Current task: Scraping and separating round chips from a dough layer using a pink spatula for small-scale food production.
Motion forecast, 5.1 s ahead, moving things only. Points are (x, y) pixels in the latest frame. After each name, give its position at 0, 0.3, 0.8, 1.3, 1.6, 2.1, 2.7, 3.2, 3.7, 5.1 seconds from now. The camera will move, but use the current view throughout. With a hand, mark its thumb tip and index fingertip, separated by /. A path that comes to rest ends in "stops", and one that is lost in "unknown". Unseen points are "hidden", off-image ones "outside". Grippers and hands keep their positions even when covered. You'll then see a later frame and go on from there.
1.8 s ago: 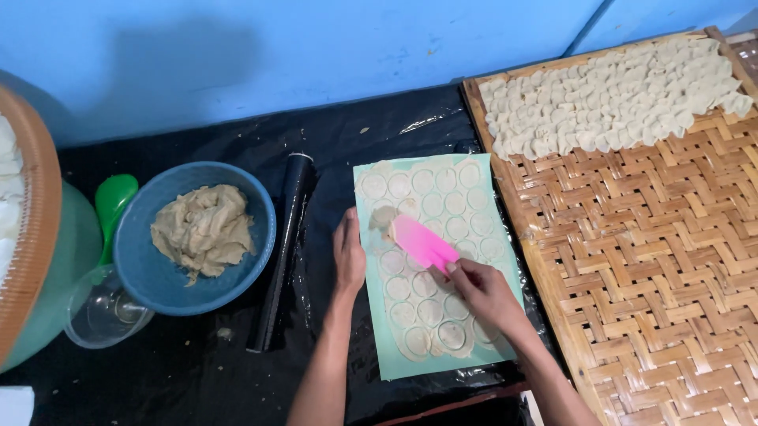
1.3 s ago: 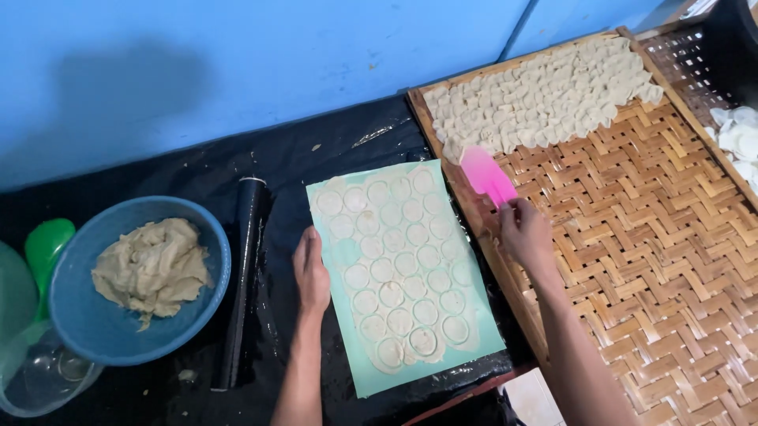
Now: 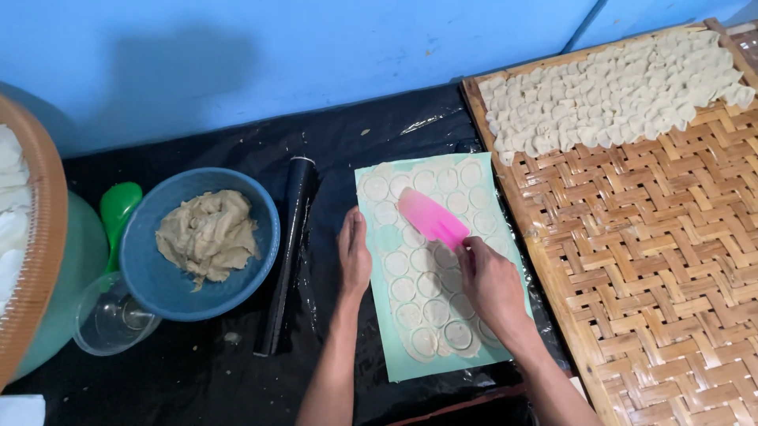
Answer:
pink spatula: (438, 222) (437, 223) (432, 227) (423, 227) (433, 228) (525, 192) (557, 177) (483, 198) (432, 206) (418, 210)
round dough chip: (386, 213) (386, 213) (386, 213) (389, 212) (398, 209) (506, 163) (511, 158) stops
right hand: (459, 250)/(465, 247) (456, 251)/(463, 249) (452, 250)/(459, 254) (446, 250)/(449, 250) (455, 250)/(452, 266) (535, 225)/(539, 224) (564, 200)/(570, 203) (501, 231)/(508, 229) (449, 235)/(457, 232) (437, 239)/(439, 248)

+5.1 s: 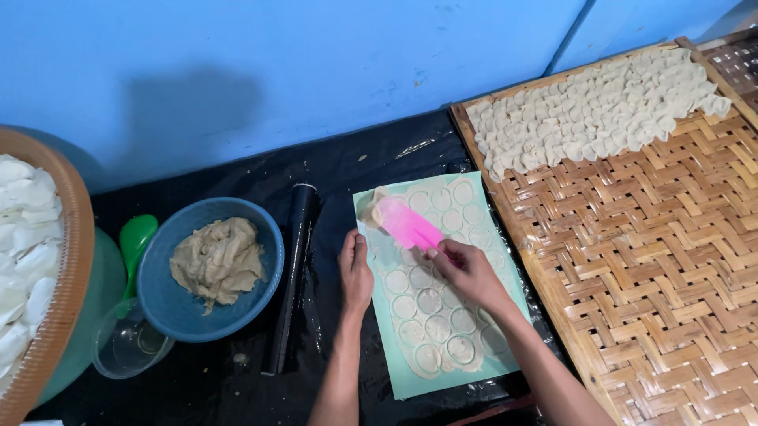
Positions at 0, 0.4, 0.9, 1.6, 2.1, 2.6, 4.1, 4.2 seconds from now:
pink spatula: (411, 228) (444, 221) (521, 202) (553, 191) (435, 196) (402, 178) (426, 168) (417, 170)
round dough chip: (379, 211) (407, 206) (495, 178) (513, 171) hidden hidden hidden hidden
right hand: (431, 255)/(433, 264) (465, 251)/(457, 264) (530, 233)/(537, 238) (558, 210)/(567, 216) (434, 229)/(443, 230) (406, 215)/(417, 213) (422, 209)/(427, 201) (417, 209)/(421, 202)

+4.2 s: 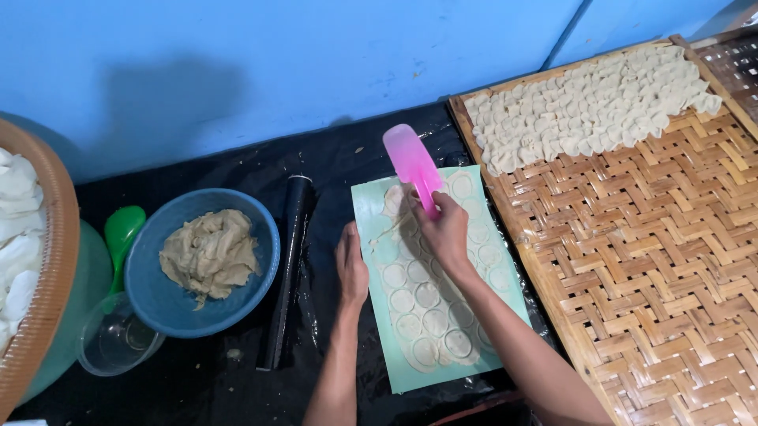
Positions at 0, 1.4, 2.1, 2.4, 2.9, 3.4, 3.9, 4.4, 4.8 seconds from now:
pink spatula: (416, 164) (364, 183) (358, 190) (358, 196) (399, 170) (395, 168) (394, 172) (400, 165) (433, 200)
left hand: (349, 228)/(368, 220) (352, 228)/(369, 220) (359, 229)/(368, 228) (373, 230)/(374, 225) (373, 238)/(365, 218) (374, 237)/(374, 233) (376, 233)/(375, 235) (369, 230)/(372, 227) (369, 229)/(368, 231)
right hand: (415, 204)/(420, 197) (387, 221)/(391, 204) (391, 224)/(386, 211) (388, 229)/(383, 218) (414, 205)/(422, 202) (403, 203)/(414, 195) (407, 208)/(414, 201) (404, 198)/(419, 190) (452, 225)/(459, 225)

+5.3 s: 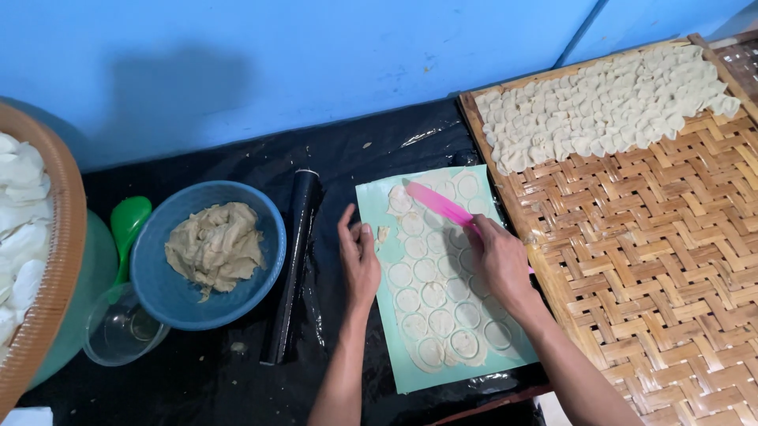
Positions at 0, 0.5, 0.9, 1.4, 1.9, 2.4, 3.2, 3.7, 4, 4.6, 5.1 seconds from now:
pink spatula: (445, 207) (440, 200) (439, 181) (446, 206) (444, 210) (437, 210) (533, 186) (542, 197) (555, 196) (469, 214) (469, 209)
round dough chip: (400, 199) (400, 199) (400, 199) (400, 199) (400, 199) (400, 200) (510, 160) (512, 173) stops
left hand: (366, 227)/(357, 206) (364, 225)/(365, 207) (359, 226)/(365, 207) (359, 226)/(365, 208) (358, 225)/(364, 209) (359, 225)/(364, 208) (359, 229)/(370, 219) stops
right hand: (468, 231)/(472, 225) (458, 210)/(448, 196) (460, 203)/(461, 198) (466, 230)/(470, 225) (464, 230)/(469, 224) (454, 228)/(463, 233) (544, 212)/(551, 216) (554, 218)/(562, 223) (564, 218)/(577, 221) (486, 242)/(494, 237) (486, 236)/(493, 232)

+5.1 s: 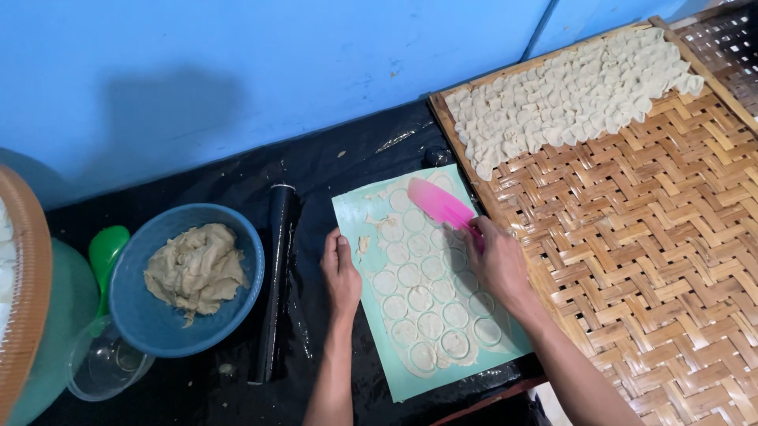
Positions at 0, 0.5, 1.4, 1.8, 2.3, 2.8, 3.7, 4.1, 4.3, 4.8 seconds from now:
pink spatula: (447, 207) (441, 211) (525, 190) (534, 186) (503, 195) (467, 213) (464, 221) (533, 212) (549, 197) (553, 177)
green plastic sheet with cut dough: (430, 279) (430, 279) (430, 279) (430, 279) (430, 279) (430, 279) (432, 293) (454, 306) (471, 310) (482, 306)
round dough chip: (400, 200) (404, 200) (505, 168) (509, 162) hidden hidden hidden hidden hidden hidden
round dough chip: (424, 194) (424, 194) (424, 194) (424, 194) (424, 194) (424, 194) (431, 200) (506, 186) (517, 170) (523, 156)
round dough chip: (442, 183) (442, 183) (442, 183) (442, 183) (442, 183) (442, 183) (442, 183) (493, 215) (517, 224) (527, 225)
left hand: (341, 238)/(350, 229) (342, 238)/(351, 228) (342, 239)/(350, 229) (343, 239)/(352, 230) (343, 240)/(352, 231) (343, 239)/(352, 231) (346, 242)/(355, 234) (371, 241)/(383, 238) (394, 239)/(405, 237) (402, 236)/(413, 234)
right hand: (465, 232)/(472, 228) (459, 231)/(468, 227) (535, 218)/(540, 222) (543, 207)/(554, 211) (519, 224)/(529, 219) (483, 239)/(491, 236) (485, 252)/(486, 257) (544, 243)/(546, 246) (559, 226)/(566, 227) (567, 198)/(573, 200)

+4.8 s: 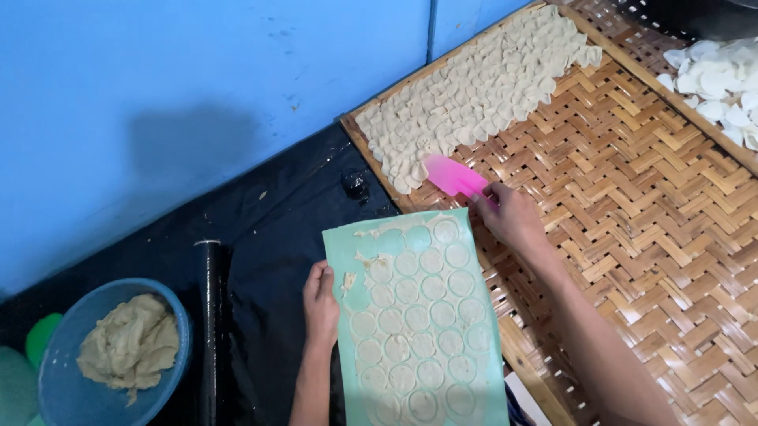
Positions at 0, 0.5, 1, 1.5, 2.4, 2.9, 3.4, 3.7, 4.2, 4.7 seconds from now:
pink spatula: (459, 179) (470, 175) (502, 237) (485, 258) (478, 254) (475, 219) (459, 176) (463, 173) (480, 198) (498, 261)
round dough chip: (445, 231) (445, 228) (444, 236) (439, 237) (444, 230) (445, 199) (429, 163) (426, 166) hidden hidden
left hand: (328, 269)/(341, 263) (329, 266)/(341, 261) (331, 268)/(339, 264) (328, 266)/(335, 258) (327, 265)/(334, 258) (329, 263)/(335, 255) (327, 261)/(334, 253) (326, 262)/(334, 254) (329, 257)/(336, 250) (328, 255)/(330, 243)
right hand: (475, 197)/(484, 196) (484, 196)/(497, 194) (509, 272)/(523, 265) (494, 290)/(506, 286) (489, 284)/(501, 283) (490, 251)/(497, 252) (472, 195)/(486, 197) (475, 190)/(491, 188) (494, 229)/(507, 226) (511, 295)/(524, 290)

